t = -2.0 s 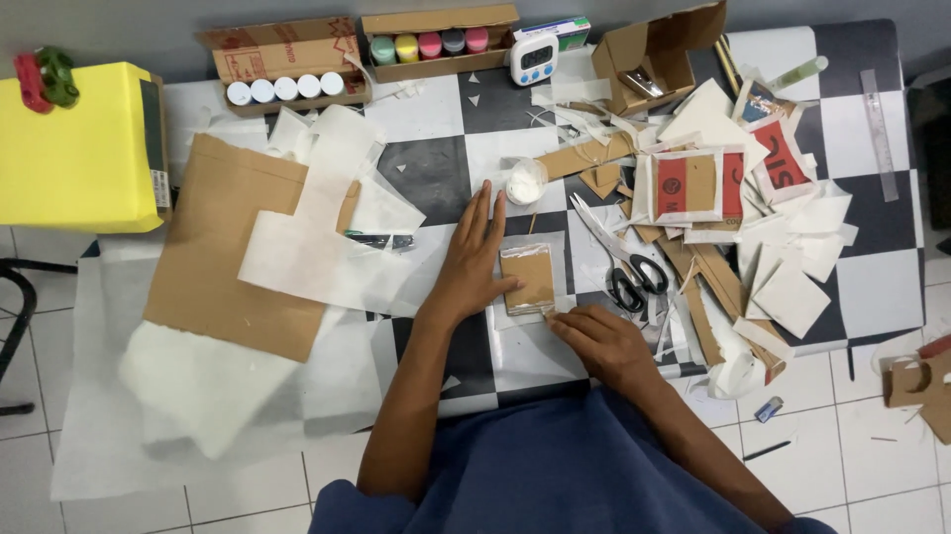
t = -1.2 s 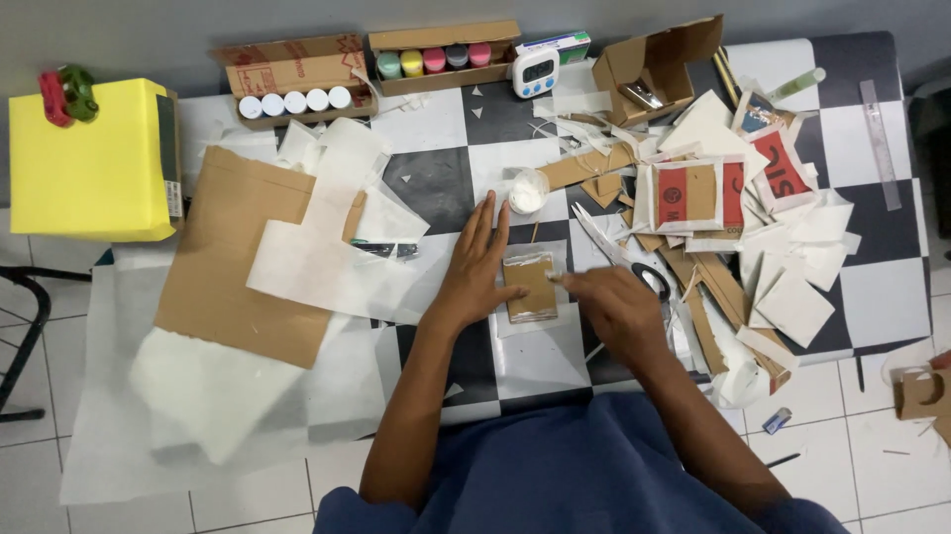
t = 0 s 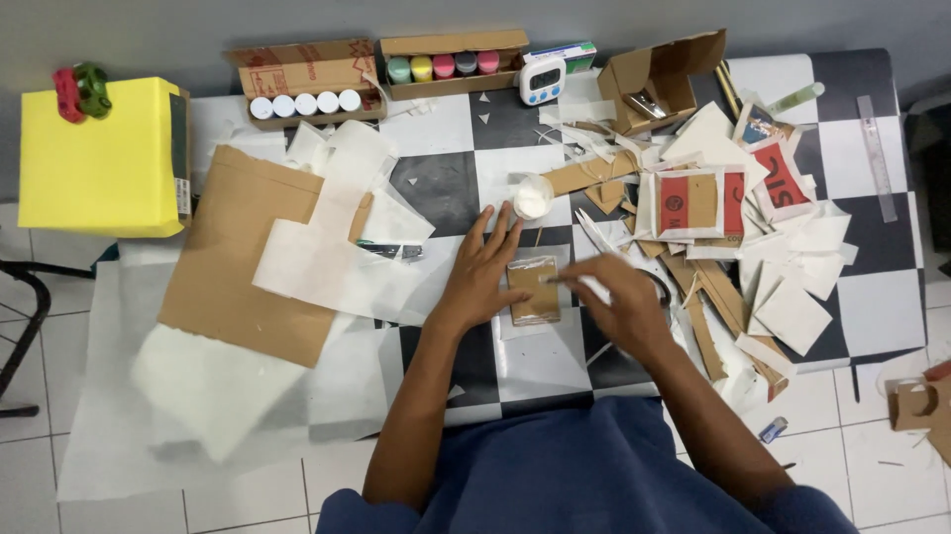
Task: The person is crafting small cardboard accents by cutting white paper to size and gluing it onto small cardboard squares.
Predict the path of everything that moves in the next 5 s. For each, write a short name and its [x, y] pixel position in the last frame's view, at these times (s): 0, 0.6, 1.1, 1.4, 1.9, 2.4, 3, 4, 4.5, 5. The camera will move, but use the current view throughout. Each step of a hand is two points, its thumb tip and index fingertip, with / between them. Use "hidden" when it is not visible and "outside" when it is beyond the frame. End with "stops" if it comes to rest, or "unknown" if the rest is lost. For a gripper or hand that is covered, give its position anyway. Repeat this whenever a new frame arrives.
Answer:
small cardboard scrap glue spreader: [548, 279] [541, 323] [558, 320] [534, 324] [540, 193] [536, 204] stops
left hand: [527, 296]/[524, 218] [528, 297]/[524, 218] [530, 297]/[524, 218] [528, 297]/[524, 218] [528, 298]/[523, 220] [528, 298]/[526, 221] [525, 293]/[527, 248] [529, 289]/[532, 263] stops
right hand: [568, 282]/[561, 274] [553, 330]/[546, 334] [570, 330]/[562, 330] [542, 334]/[534, 335] [557, 195]/[546, 190] [560, 269]/[558, 236] [548, 283]/[546, 257] [548, 278]/[542, 264] stops

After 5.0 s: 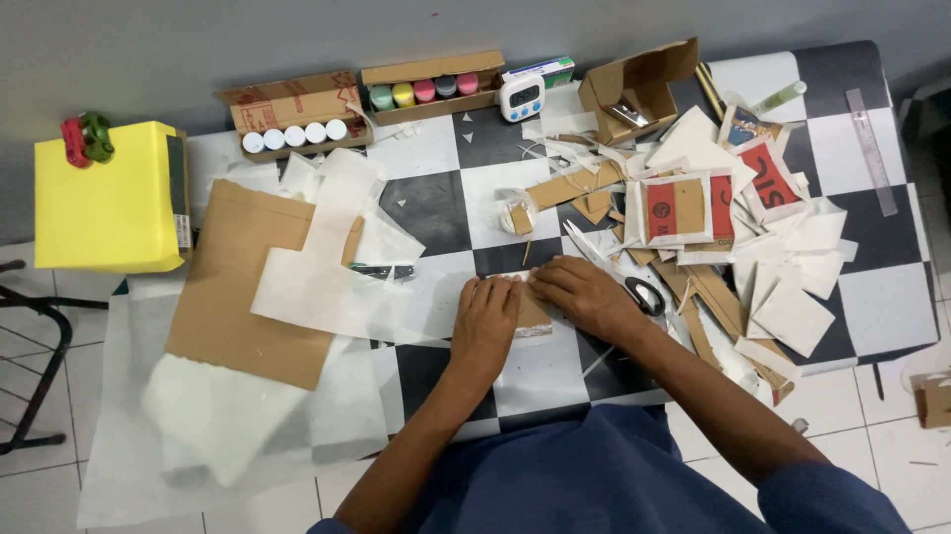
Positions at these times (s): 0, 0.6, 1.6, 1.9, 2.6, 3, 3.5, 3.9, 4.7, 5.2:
left hand: [518, 306]/[519, 282] [515, 308]/[520, 282] [510, 309]/[524, 283] [513, 311]/[520, 287] [520, 308]/[516, 286] [516, 310]/[515, 286] [514, 314]/[512, 287] [498, 295]/[506, 283] [522, 355]/[520, 347] [521, 350]/[520, 331]
right hand: [537, 297]/[531, 286] [537, 295]/[534, 283] [539, 296]/[535, 283] [538, 295]/[539, 283] [534, 304]/[522, 289] [537, 302]/[519, 286] [537, 307]/[521, 289] [542, 299]/[530, 288] [545, 351]/[540, 329] [539, 352]/[532, 321]

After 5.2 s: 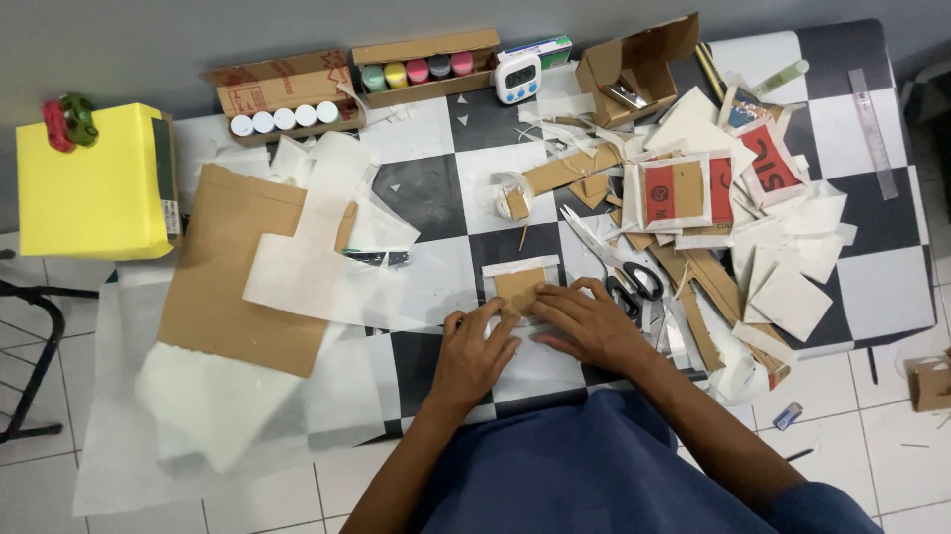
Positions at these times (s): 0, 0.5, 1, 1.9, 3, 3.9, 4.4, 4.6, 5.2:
left hand: [516, 335]/[514, 317] [517, 338]/[513, 336] [518, 328]/[513, 332] [520, 321]/[514, 321] [515, 319]/[528, 321] stops
right hand: [534, 337]/[527, 306] [531, 333]/[525, 306] [530, 328]/[529, 312] [538, 317]/[547, 315] [536, 315]/[548, 309] [563, 322]/[542, 314] [576, 317]/[552, 311] stops

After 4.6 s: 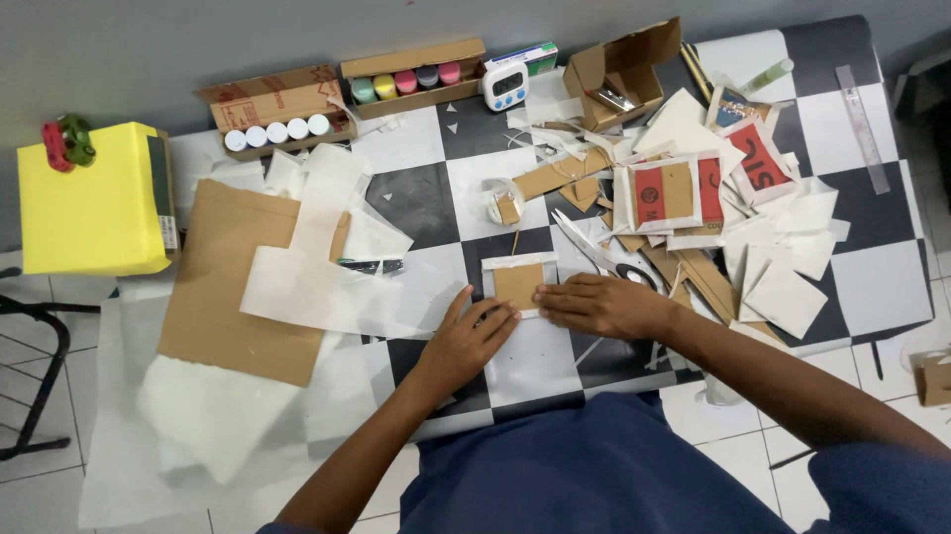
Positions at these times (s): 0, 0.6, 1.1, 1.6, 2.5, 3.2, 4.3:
left hand: [503, 328]/[516, 317] [507, 330]/[519, 319] [498, 336]/[515, 323] [492, 328]/[508, 319] [513, 353]/[527, 335] [526, 361]/[534, 339] [521, 350]/[527, 337]
right hand: [563, 320]/[547, 315] [563, 320]/[543, 314] [562, 323]/[543, 317] [561, 318]/[536, 319] [555, 320]/[550, 311] [550, 348]/[532, 331] [542, 347]/[531, 331]

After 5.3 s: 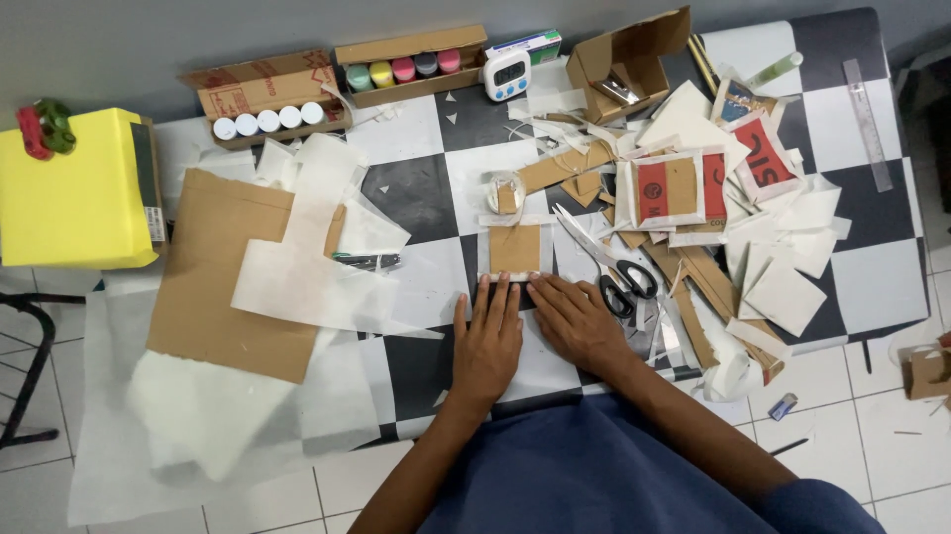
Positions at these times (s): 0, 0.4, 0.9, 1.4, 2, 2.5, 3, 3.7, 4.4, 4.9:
small cardboard square with white paper backing: [514, 249] [514, 250] [515, 251] [514, 250] [512, 255] [510, 252] [511, 301] stops
left hand: [518, 316]/[520, 288] [520, 311]/[515, 281] [525, 313]/[515, 281] [527, 315]/[512, 280] [517, 310]/[501, 286] [507, 277]/[498, 255] [508, 332]/[498, 312] [514, 329]/[506, 280] stops
right hand: [535, 311]/[524, 289] [543, 303]/[529, 289] [545, 308]/[525, 292] [550, 308]/[528, 294] [541, 296]/[531, 288] [521, 284]/[524, 273] [518, 328]/[523, 319] [514, 336]/[507, 270] [525, 327]/[516, 264] [532, 328]/[522, 268]

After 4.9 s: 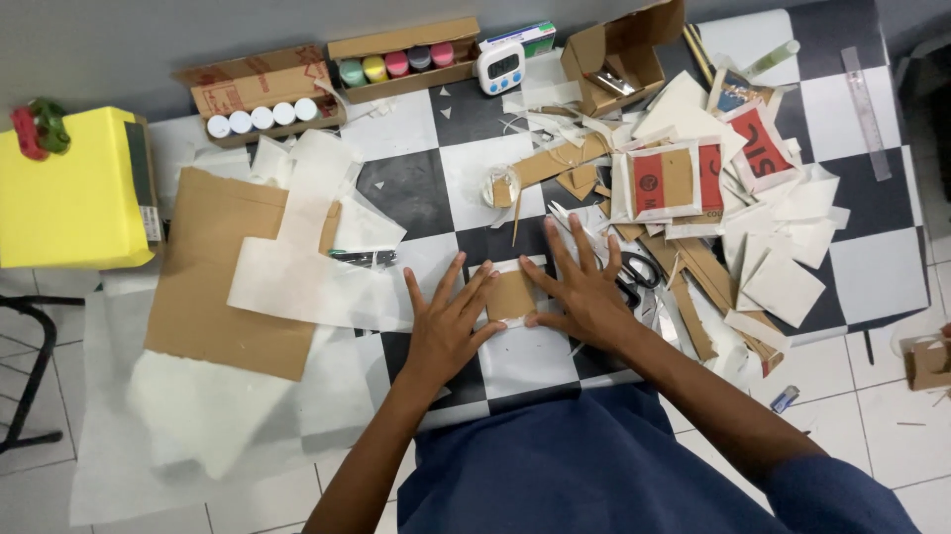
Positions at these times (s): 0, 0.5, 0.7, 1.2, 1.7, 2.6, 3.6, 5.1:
left hand: [508, 322]/[499, 271] [512, 315]/[508, 268] [509, 313]/[503, 262] [505, 314]/[500, 260] [500, 319]/[495, 265] [511, 309]/[508, 252] [522, 315]/[517, 255] [499, 336]/[510, 323]
right hand: [529, 322]/[519, 262] [507, 322]/[503, 263] [506, 319]/[503, 258] [516, 316]/[510, 257] [528, 315]/[521, 259] [512, 316]/[508, 255] [532, 311]/[527, 259] [565, 289]/[578, 302]

